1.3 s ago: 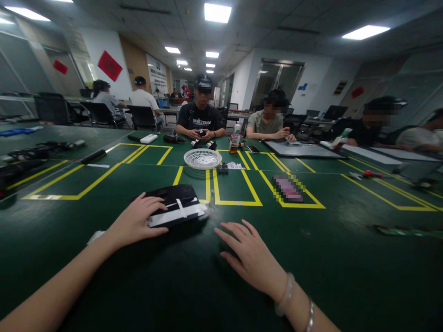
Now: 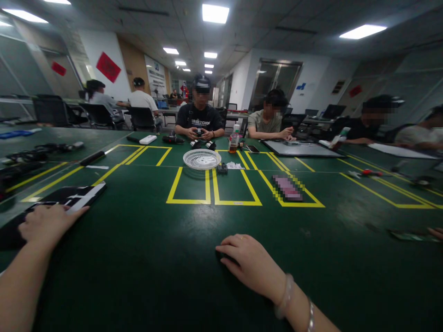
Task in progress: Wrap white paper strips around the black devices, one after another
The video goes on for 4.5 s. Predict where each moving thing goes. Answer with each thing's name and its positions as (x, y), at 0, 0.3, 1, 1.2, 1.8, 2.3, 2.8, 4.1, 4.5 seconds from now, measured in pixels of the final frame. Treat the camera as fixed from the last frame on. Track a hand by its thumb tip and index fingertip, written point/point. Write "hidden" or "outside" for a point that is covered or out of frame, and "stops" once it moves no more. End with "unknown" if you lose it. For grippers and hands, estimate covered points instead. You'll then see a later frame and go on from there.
black plastic device base: (50, 212) (50, 212) (50, 212) (50, 212) (84, 201) (100, 196) (191, 233) stops
white flat ribbon strip: (69, 211) (100, 217) (187, 235) (185, 246) (181, 250) (179, 252) (169, 283) (182, 247) (181, 247)
right hand: (225, 259)/(215, 251) (225, 260)/(215, 251) (227, 257)/(213, 232) (227, 256)/(213, 241) (224, 263)/(211, 245) (224, 267)/(207, 252) (218, 286)/(205, 278) (220, 261)/(209, 247) (221, 257)/(210, 239)

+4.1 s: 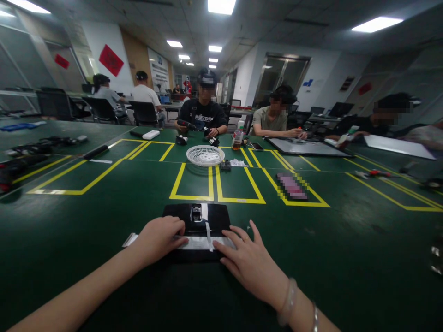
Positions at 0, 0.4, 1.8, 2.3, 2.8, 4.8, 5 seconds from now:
black plastic device base: (196, 231) (196, 231) hidden (49, 209) (49, 209) (75, 196) (136, 189)
white flat ribbon strip: (186, 243) (185, 243) hidden (70, 206) (70, 212) (173, 257) (170, 258)
left hand: (183, 238)/(181, 236) (191, 263)/(198, 221) unknown
right hand: (225, 259)/(214, 244) (225, 255)/(214, 236) (225, 259)/(224, 261) (225, 261)/(223, 261) (225, 263)/(222, 262) (228, 267)/(211, 255) (227, 272)/(212, 260)

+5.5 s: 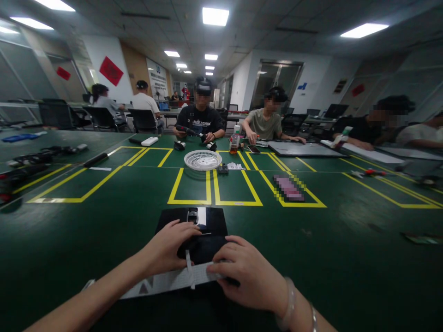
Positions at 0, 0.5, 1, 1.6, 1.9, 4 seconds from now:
black plastic device base: (191, 236) (191, 235) (191, 235) (191, 235) (174, 219) (50, 214)
white flat ribbon strip: (163, 282) (184, 249) (181, 248) (182, 248) (164, 232) hidden
left hand: (189, 263)/(200, 236) (180, 244)/(176, 241) (180, 244)/(178, 239) (186, 266)/(196, 227) (172, 243)/(179, 215) unknown
right hand: (221, 279)/(206, 273) (237, 251)/(212, 242) (225, 257)/(211, 247) (223, 251)/(214, 238) (225, 250)/(214, 238) (225, 257)/(212, 246)

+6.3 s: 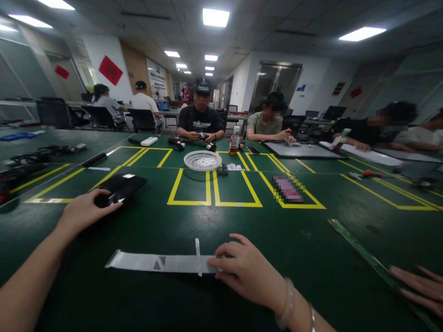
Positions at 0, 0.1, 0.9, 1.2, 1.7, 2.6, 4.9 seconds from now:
black plastic device base: hidden (134, 196) (196, 240) stops
white flat ribbon strip: (172, 264) (170, 268) (168, 290) (168, 295) (188, 250) (188, 252) hidden
right hand: (221, 275)/(207, 265) (221, 278)/(207, 268) (222, 298)/(206, 289) (225, 306)/(207, 290) (235, 255)/(218, 249) (234, 255)/(217, 251) (229, 259)/(228, 261)

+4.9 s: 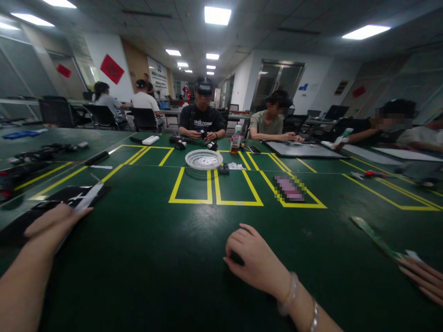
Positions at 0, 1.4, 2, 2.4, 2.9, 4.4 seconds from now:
black plastic device base: (52, 212) (52, 212) (58, 212) (62, 211) (188, 217) (196, 231)
white flat ribbon strip: hidden (182, 250) (182, 251) (181, 251) (172, 275) (187, 242)
right hand: (231, 256)/(230, 258) (227, 259)/(214, 248) (226, 263)/(215, 254) (225, 264)/(214, 255) (224, 281)/(213, 271) (222, 256)/(213, 243)

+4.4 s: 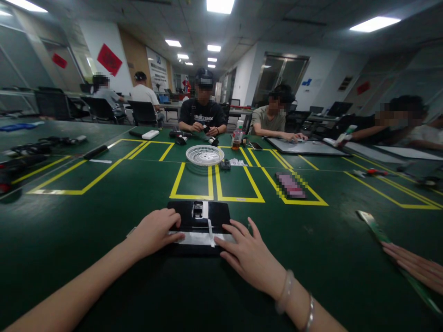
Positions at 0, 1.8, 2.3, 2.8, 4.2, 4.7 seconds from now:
black plastic device base: (197, 228) (69, 197) (59, 203) (61, 204) stops
white flat ribbon strip: (188, 238) (82, 200) (75, 203) (76, 202) (185, 252) (185, 252)
left hand: (182, 235)/(178, 228) (100, 197)/(79, 194) (96, 197)/(64, 203) (92, 197)/(73, 201) (110, 197)/(89, 197) (97, 199)/(69, 202)
right hand: (223, 253)/(215, 240) (231, 254)/(223, 258) (228, 267)/(229, 267) (227, 265)/(228, 265) (224, 268)/(218, 255) (227, 267)/(218, 257)

